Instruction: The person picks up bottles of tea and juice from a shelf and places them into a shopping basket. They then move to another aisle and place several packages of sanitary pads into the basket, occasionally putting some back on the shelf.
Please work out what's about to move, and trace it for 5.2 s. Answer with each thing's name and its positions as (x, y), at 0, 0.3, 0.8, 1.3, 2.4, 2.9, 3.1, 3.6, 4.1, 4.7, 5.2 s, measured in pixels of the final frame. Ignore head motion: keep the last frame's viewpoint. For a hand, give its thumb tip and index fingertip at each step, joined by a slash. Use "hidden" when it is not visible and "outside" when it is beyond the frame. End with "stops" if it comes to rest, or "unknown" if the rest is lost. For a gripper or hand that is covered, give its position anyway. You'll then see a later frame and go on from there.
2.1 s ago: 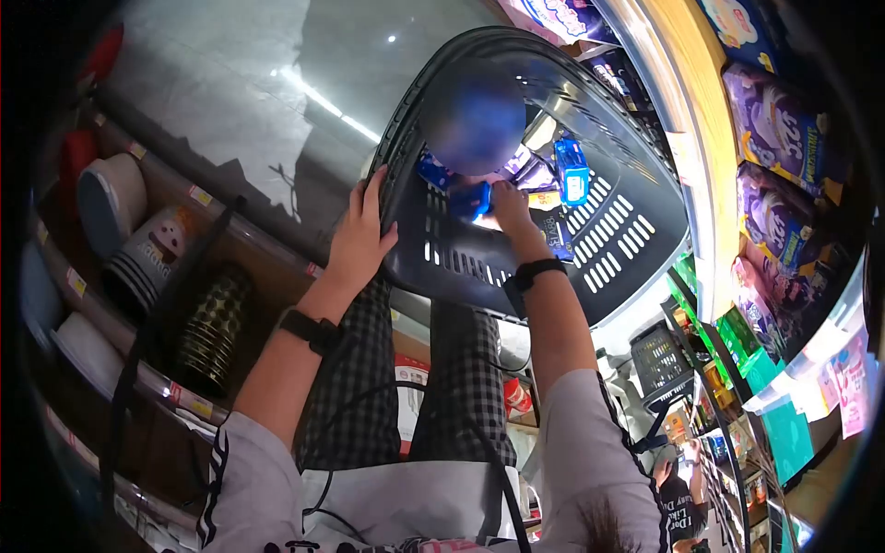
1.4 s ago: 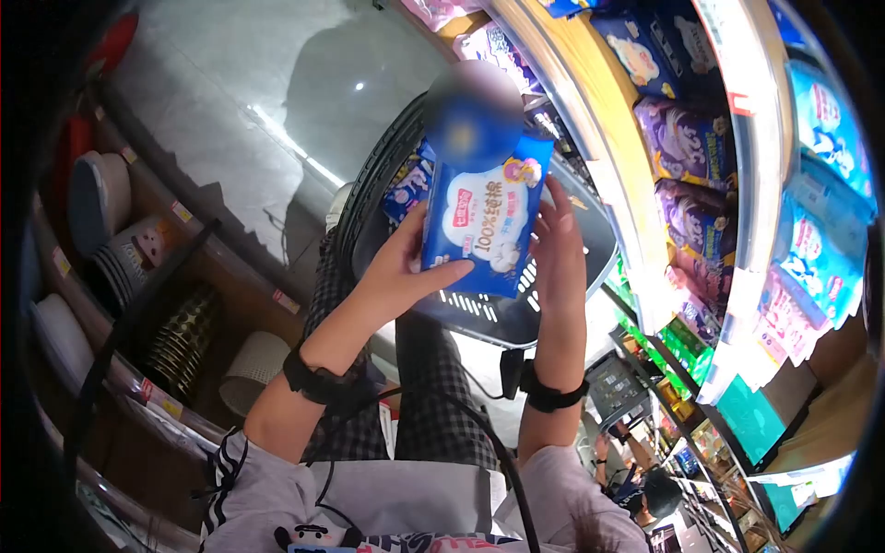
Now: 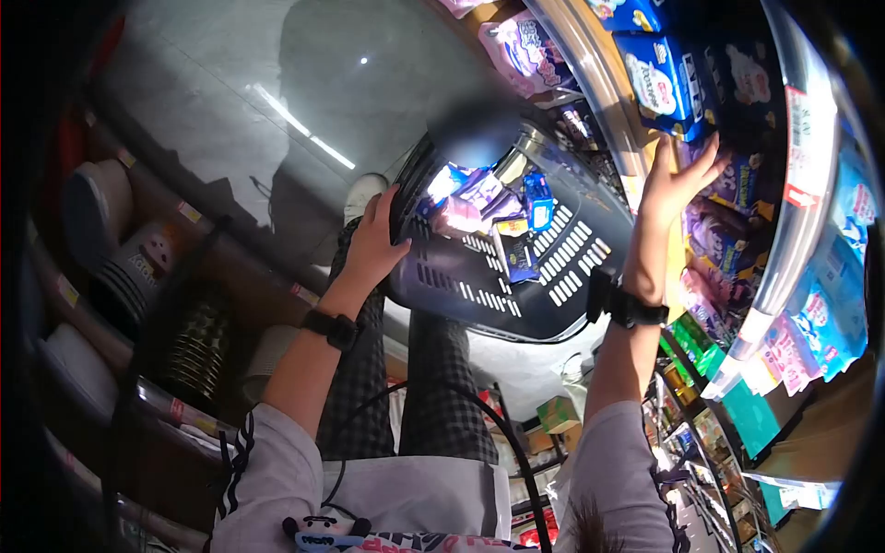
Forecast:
black plastic shopping basket: (509, 228) (514, 221) (518, 222) (525, 246) (525, 246) (525, 246) (525, 246) (525, 246) (517, 219) (513, 218) (544, 249)
black and yellow pad pack: (517, 250) (517, 250) (524, 249) (652, 412) hidden hidden hidden hidden hidden hidden hidden
pink pad pack: (458, 217) (458, 217) (458, 217) (458, 217) (458, 217) (458, 217) (458, 217) (458, 217) (459, 221) (465, 219) (642, 312)
left hand: (408, 241)/(393, 185) (408, 235)/(396, 186) (417, 240)/(404, 192) (619, 473)/(621, 410) outside/(129, 543) (218, 514)/(159, 463) (231, 463)/(194, 398) (383, 250)/(361, 208) (417, 251)/(389, 205) (418, 253)/(388, 211) (615, 345)/(591, 272)
right hand: (659, 136)/(712, 135) (559, 259)/(584, 247) (509, 274)/(543, 251) (596, 468)/(697, 439) unknown

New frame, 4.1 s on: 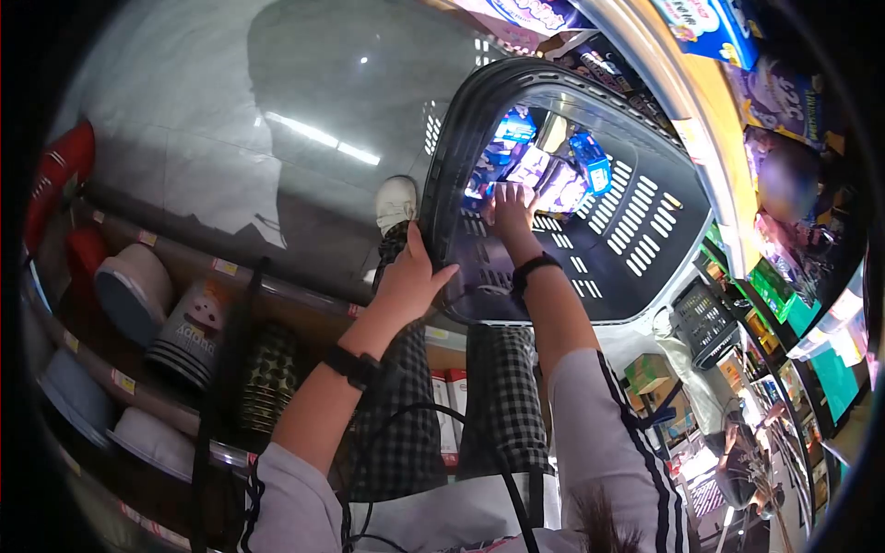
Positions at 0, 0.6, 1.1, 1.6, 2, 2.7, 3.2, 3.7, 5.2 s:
black plastic shopping basket: (564, 196) (559, 194) (601, 223) stops
pink pad pack: (501, 207) (507, 203) (715, 302) outside outside hidden hidden hidden hidden
left hand: (453, 267)/(408, 221) (455, 270)/(410, 228) (699, 395)/(668, 307) outside unknown
right hand: (495, 213)/(499, 186) (507, 209)/(510, 188) (723, 347)/(726, 302) outside/(732, 544) outside unknown

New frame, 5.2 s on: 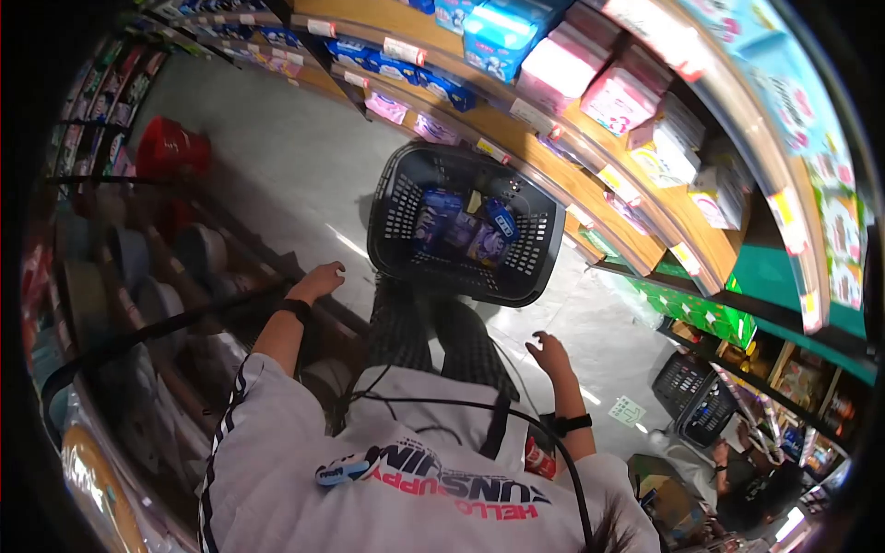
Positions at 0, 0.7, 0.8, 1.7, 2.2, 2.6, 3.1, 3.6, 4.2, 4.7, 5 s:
blue pad pack with white cloud label: (502, 218) (502, 218) (500, 218) (474, 208) (426, 231) (397, 376) (563, 311) (708, 299) (609, 232) (545, 235) (514, 281)
left hand: (341, 279)/(340, 269) (382, 244)/(366, 229) (382, 243)/(367, 228) (382, 239)/(363, 223) (275, 233)/(322, 138) outside/(112, 491) unknown
right hand: (526, 344)/(536, 334) (497, 240)/(498, 236) (494, 232)/(496, 227) (481, 205)/(478, 209) (582, 374)/(520, 312) (596, 544)/(631, 436) (624, 421)/(627, 372) (744, 386)/(737, 328) (652, 316)/(662, 279) (574, 298)/(601, 277) (530, 321)/(574, 300)

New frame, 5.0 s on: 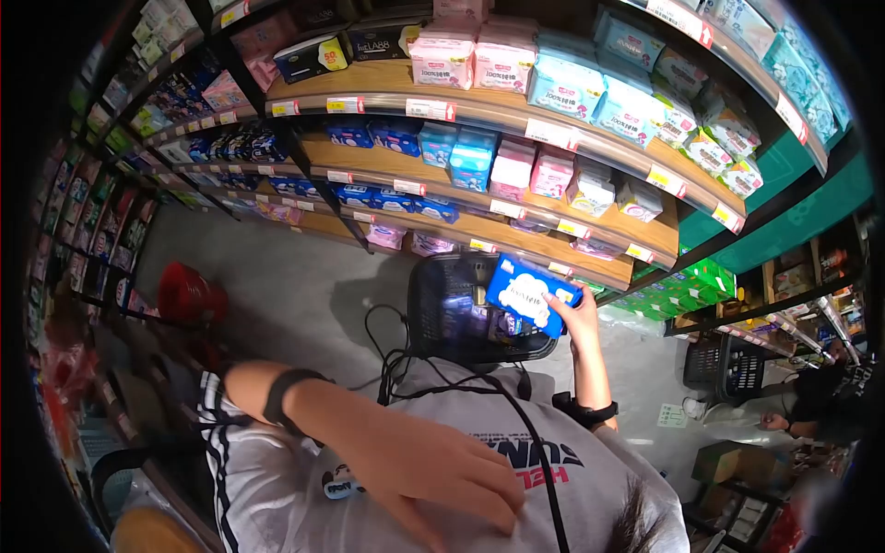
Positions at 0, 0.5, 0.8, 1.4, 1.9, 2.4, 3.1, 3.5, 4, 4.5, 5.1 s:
black plastic shopping basket: (480, 308) (480, 308) (480, 308) (480, 308) (483, 313) (495, 317) (507, 318) (514, 321) (482, 307) (489, 318) (489, 318)
blue pad pack with white cloud label: (532, 296) (520, 319) (484, 263) (435, 209) stops
dark blue pad pack with figure and round logo: (453, 319) (453, 319) (453, 319) (453, 319) (453, 319) hidden hidden (446, 319) (448, 292) (433, 293) (384, 179)
left hand: outside/(504, 540) (425, 292)/(437, 293) (373, 351)/(372, 351) (383, 344)/(384, 345) (418, 319)/(402, 311) (421, 317)/(408, 310) (422, 316)/(408, 309) (423, 318)/(408, 311) (395, 321)/(377, 304) (412, 290)/(400, 265) (368, 290)/(362, 283)
right hand: (548, 296)/(566, 283) (522, 307)/(541, 302) (490, 258)/(487, 263) (446, 187)/(451, 190) (473, 273)/(473, 274) (445, 323)/(449, 326) (435, 310)/(442, 306) (433, 304)/(442, 297) (456, 308)/(467, 285) (460, 291)/(456, 258) (395, 185)/(406, 165)

